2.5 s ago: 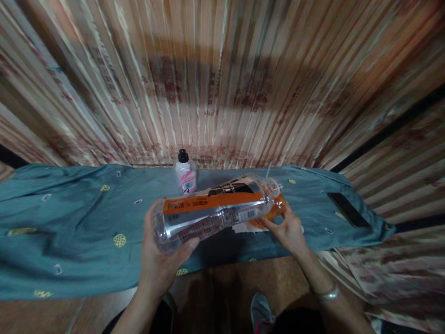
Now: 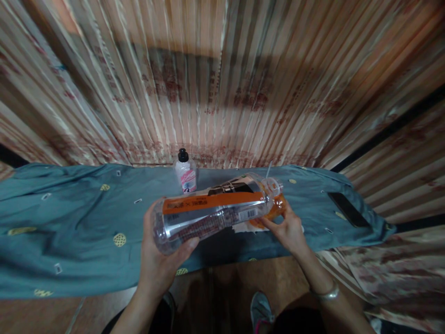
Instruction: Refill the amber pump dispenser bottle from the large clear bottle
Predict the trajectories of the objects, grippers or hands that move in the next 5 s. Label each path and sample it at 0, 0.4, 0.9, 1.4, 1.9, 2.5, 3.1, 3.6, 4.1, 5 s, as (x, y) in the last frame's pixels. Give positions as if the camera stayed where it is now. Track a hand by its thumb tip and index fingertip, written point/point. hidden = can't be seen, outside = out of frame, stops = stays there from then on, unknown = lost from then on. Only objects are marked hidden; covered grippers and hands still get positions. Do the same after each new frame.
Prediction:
left hand: (197, 232)/(165, 201) (197, 231)/(165, 201) (198, 231)/(166, 201) (198, 231)/(166, 200) (197, 231)/(166, 201) (197, 231)/(166, 201) (197, 229)/(165, 201) (198, 230)/(165, 202) (198, 234)/(164, 205) (198, 238)/(161, 209)

